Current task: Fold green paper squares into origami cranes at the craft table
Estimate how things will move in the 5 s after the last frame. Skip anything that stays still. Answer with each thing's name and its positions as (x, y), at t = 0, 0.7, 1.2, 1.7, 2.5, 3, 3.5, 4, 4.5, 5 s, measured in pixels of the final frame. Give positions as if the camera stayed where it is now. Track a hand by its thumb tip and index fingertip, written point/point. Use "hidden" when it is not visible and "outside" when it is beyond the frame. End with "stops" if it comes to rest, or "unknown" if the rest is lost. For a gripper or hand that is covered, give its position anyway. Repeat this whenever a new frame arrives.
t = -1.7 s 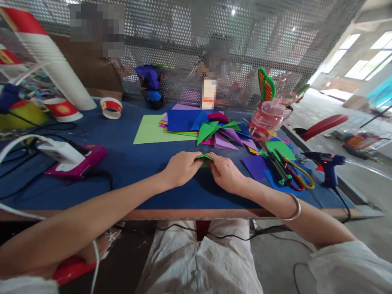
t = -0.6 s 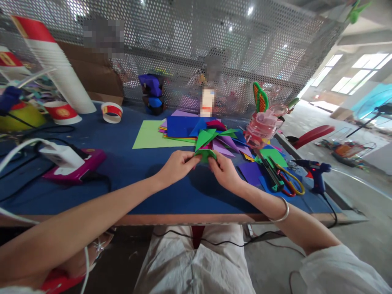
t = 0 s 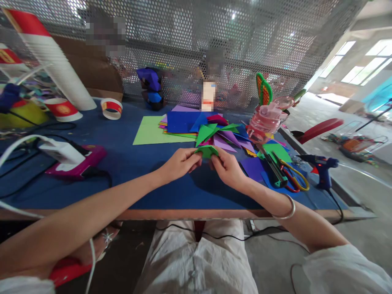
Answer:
small green origami piece: (207, 151) (200, 152) (201, 167) (204, 162) (203, 163) (208, 160) (206, 160) (208, 161) (205, 158) (208, 163)
left hand: (203, 155)/(197, 166) (206, 154)/(195, 164) (198, 168)/(193, 171) (197, 161)/(198, 162) (197, 165)/(195, 170) (198, 165)/(197, 167) (199, 160)/(196, 161) (198, 164)/(195, 169) (197, 159)/(193, 162) (199, 165)/(196, 170)
right hand: (211, 157)/(206, 160) (205, 163)/(197, 154) (208, 164)/(196, 159) (208, 162)/(204, 158) (209, 163)/(204, 161) (208, 164)/(204, 160) (208, 161)/(204, 159) (207, 164)/(213, 167) (206, 161)/(212, 164) (206, 165)/(213, 167)

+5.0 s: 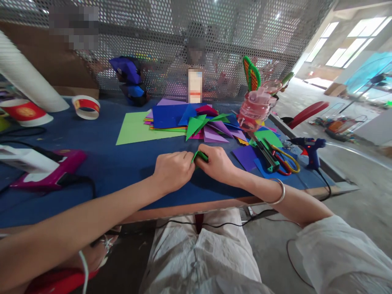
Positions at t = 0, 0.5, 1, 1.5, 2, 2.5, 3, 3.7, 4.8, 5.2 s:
small green origami piece: (200, 156) (191, 149) (183, 146) (184, 149) (192, 145) (190, 148) (190, 152) (192, 147) (191, 149) (188, 150)
left hand: (191, 159)/(189, 164) (188, 148)/(191, 144) (197, 145)/(189, 146) (199, 151)/(193, 154) (203, 152)/(198, 157) (201, 152)/(196, 159) (194, 156)/(194, 164) (197, 149)/(185, 160) (199, 156)/(202, 146) (192, 151)/(197, 146)
right hand: (198, 158)/(205, 160) (198, 150)/(206, 155) (196, 146)/(196, 149) (193, 154)/(195, 155) (197, 146)/(203, 148) (191, 151)/(199, 155) (193, 155)/(192, 154) (197, 145)/(200, 146) (198, 152)/(198, 144) (202, 153)/(195, 143)

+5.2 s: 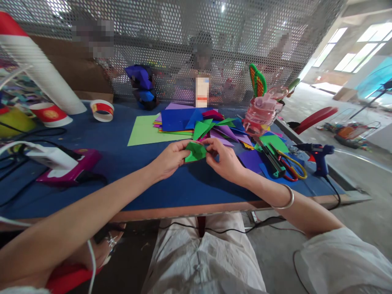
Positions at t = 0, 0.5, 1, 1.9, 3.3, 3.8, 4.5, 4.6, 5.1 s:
small green origami piece: (195, 152) (192, 157) hidden hidden (168, 133) stops
creased green paper square: (202, 128) (202, 128) (202, 128) (198, 120) (195, 151) (194, 162) (199, 154) (199, 153) (199, 159)
left hand: (199, 154)/(203, 148) (194, 157)/(198, 155) unknown
right hand: (208, 156)/(202, 145) (207, 156)/(200, 149) (206, 156)/(201, 149) (211, 152)/(206, 149) (208, 152)/(202, 143) (211, 159)/(204, 165) (218, 150)/(213, 158) (218, 151)/(213, 159) (217, 155)/(212, 164)

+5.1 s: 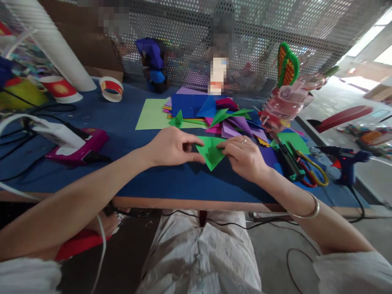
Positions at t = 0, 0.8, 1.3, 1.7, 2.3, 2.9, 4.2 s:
creased green paper square: (211, 152) (210, 168) (207, 162) (209, 164) (210, 163) (210, 165) (207, 160)
left hand: (207, 158)/(203, 148) (197, 178)/(208, 178) (197, 159)/(199, 164) (194, 168)/(204, 169) (189, 179)/(209, 169) (192, 178)/(207, 170) (197, 167)/(206, 154)
right hand: (230, 149)/(223, 158) (219, 181)/(217, 180) (213, 161)/(220, 167) (213, 163)/(218, 165) (214, 159)/(219, 165) (213, 161)/(219, 165) (214, 159)/(217, 163)

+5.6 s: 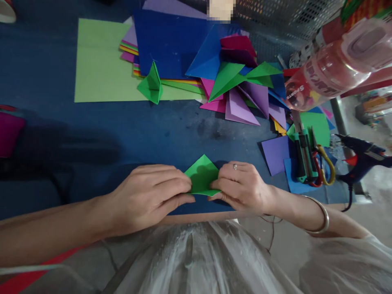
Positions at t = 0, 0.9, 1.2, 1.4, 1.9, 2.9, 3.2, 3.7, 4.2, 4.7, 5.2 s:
left hand: (192, 193)/(193, 191) (193, 173)/(187, 176) (196, 176)/(192, 176) (194, 178)/(191, 180) (189, 206)/(201, 192) (199, 213)/(201, 193) (197, 215)/(200, 192) (194, 215)/(202, 192) (196, 214)/(202, 190) (198, 215)/(202, 191) (199, 218)/(201, 193)
right hand: (209, 193)/(215, 190) (210, 167)/(219, 173) (210, 166)/(218, 172) (211, 166)/(216, 171) (209, 166)/(217, 171) (204, 187)/(206, 176) (205, 189)/(205, 160) (223, 186)/(226, 143) (230, 186)/(224, 148) (240, 189)/(234, 154) (219, 204)/(211, 194)

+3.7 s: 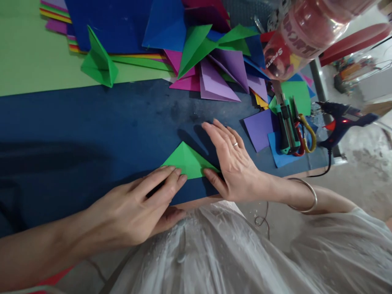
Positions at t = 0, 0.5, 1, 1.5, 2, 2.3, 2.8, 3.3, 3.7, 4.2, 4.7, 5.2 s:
creased green paper square: (186, 163) (186, 163) (186, 163) (185, 159) (184, 165) (184, 166) (183, 167) (178, 178) (180, 179) (171, 109) (175, 120) (174, 124)
left hand: (181, 206)/(186, 182) (183, 205)/(185, 180) (184, 206)/(186, 181) (185, 208)/(185, 182) (145, 207)/(161, 188) (131, 208)/(156, 188) (111, 202)/(141, 190) (198, 129)/(193, 122) (193, 116)/(186, 121) (186, 140)/(176, 117) (192, 145)/(170, 136) (186, 149)/(165, 145)
right hand: (208, 171)/(203, 125) (215, 171)/(201, 131) (226, 172)/(213, 136) (204, 191)/(196, 182) (208, 189)/(196, 181) (210, 188)/(195, 182) (208, 188)/(196, 183) (198, 168)/(203, 162) (183, 195)/(184, 159) (182, 123)/(182, 105) (184, 135)/(180, 93) (189, 141)/(179, 103)

